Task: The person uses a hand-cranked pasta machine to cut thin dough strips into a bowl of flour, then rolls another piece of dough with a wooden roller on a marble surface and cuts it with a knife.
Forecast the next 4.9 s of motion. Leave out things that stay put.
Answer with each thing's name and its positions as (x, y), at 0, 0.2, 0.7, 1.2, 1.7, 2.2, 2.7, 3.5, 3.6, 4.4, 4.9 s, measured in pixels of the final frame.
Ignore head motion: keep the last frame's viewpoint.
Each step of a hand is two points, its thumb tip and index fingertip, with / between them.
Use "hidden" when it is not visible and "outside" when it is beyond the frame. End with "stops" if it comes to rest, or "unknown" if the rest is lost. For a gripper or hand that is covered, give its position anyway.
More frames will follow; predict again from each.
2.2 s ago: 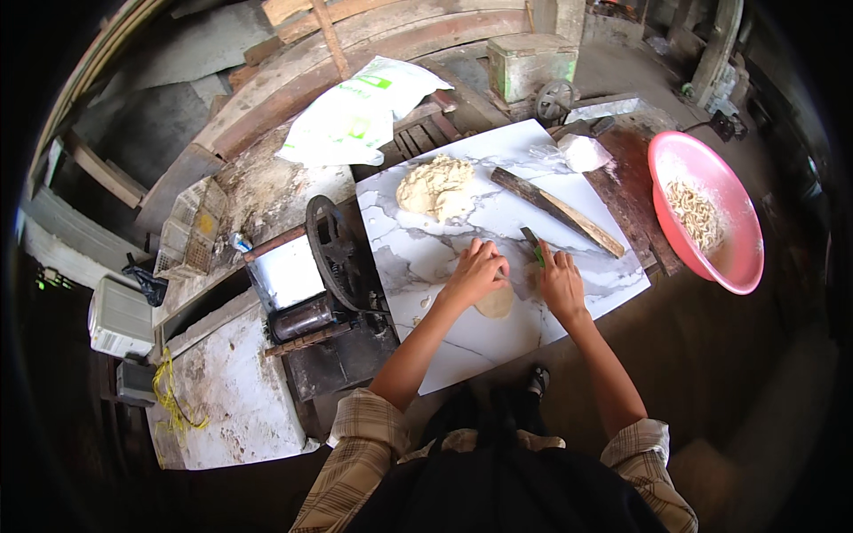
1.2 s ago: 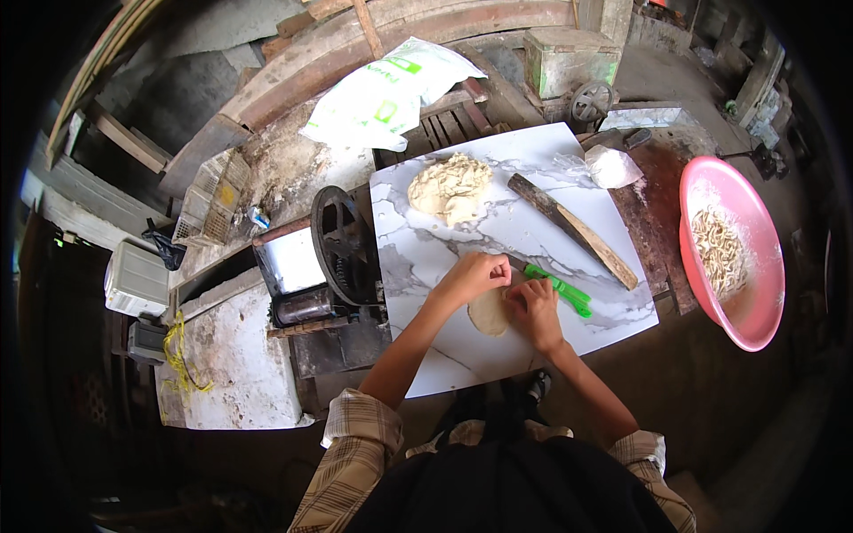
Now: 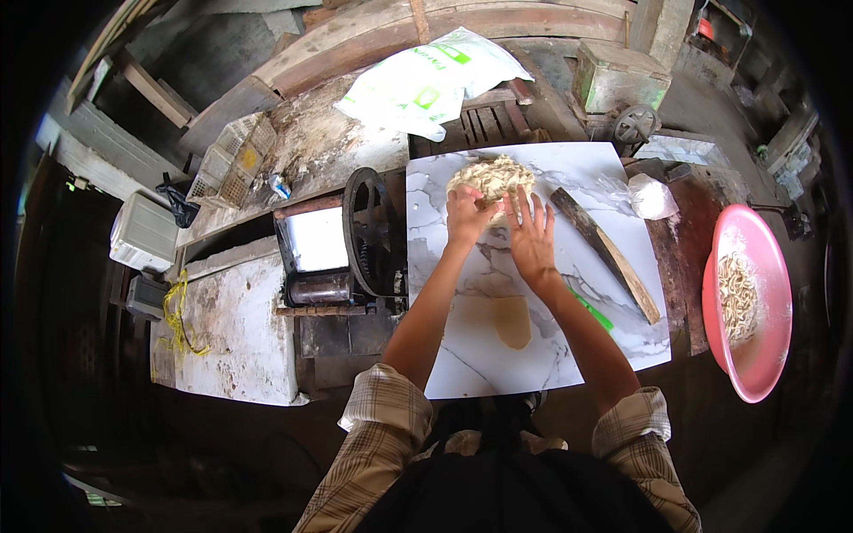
green utility knife: (584, 304) (584, 304) (545, 320) (469, 354) (471, 356) (491, 404) (561, 318) stops
thin dough trimming: hidden hidden hidden hidden hidden hidden hidden hidden hidden (480, 298) (494, 230)
left hand: (499, 205)/(479, 192) (488, 222)/(473, 208) (495, 328)/(490, 296) (494, 328)/(496, 297) (494, 327)/(496, 297) (497, 329)/(496, 296) (499, 323)/(498, 290) (463, 320)/(459, 298) (463, 322)/(458, 301) (483, 315)/(481, 301) (490, 233)/(484, 223)
right hand: (518, 227)/(508, 193) (539, 245)/(540, 213) (552, 317)/(559, 289) (512, 340)/(508, 298) (506, 357)/(510, 314) (519, 404)/(525, 365) (565, 304)/(576, 272) (493, 321)/(494, 289) (491, 318)/(494, 289) (501, 303)/(499, 303) (500, 233)/(501, 227)

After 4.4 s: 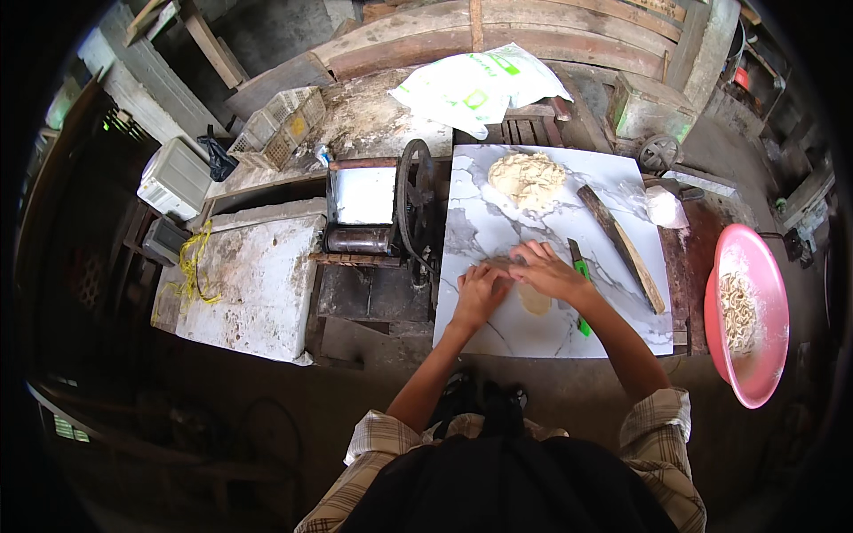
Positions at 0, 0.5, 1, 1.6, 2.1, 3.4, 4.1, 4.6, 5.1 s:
green utility knife: (581, 274) (581, 274) (581, 274) (584, 273) (585, 309) (587, 298) (575, 276) (589, 293) (589, 293)
thin dough trimming: (507, 272) (529, 210) (538, 194) hidden hidden hidden hidden hidden hidden
rounded dough end trimming: hidden hidden hidden hidden hidden (535, 305) (534, 305) (543, 252) (532, 196)
left hand: (507, 289)/(506, 276) (525, 212)/(521, 202) (529, 202)/(520, 194) (528, 303)/(521, 268) (526, 340)/(518, 308) unknown
right hand: (525, 279)/(523, 279) (533, 214)/(535, 209) (543, 203)/(560, 199) (579, 290)/(590, 273) (576, 308)/(543, 291) (585, 299)/(551, 292) (570, 282)/(567, 258) (538, 263)/(543, 254) (531, 197)/(557, 192)

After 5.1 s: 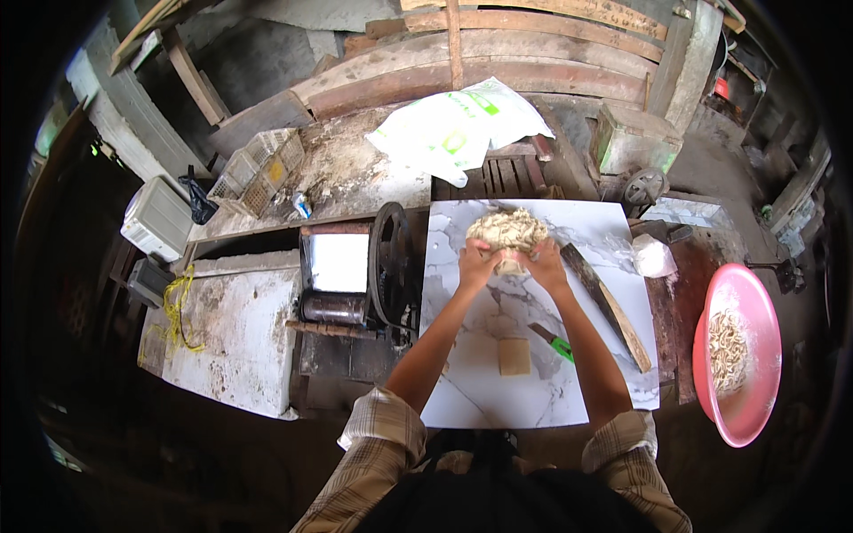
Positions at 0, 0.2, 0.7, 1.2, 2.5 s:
flat rolled dough sheet: (513, 356) (513, 356) (513, 356) (507, 356) (618, 394)
left hand: (505, 255)/(486, 247) (497, 257)/(480, 248) (496, 356)/(500, 335) (502, 344)/(502, 334) (611, 365)/(609, 370)
right hand: (510, 256)/(536, 247) (510, 260)/(533, 246) (515, 355)/(518, 331) (515, 347)/(514, 332) (625, 390)/(630, 369)

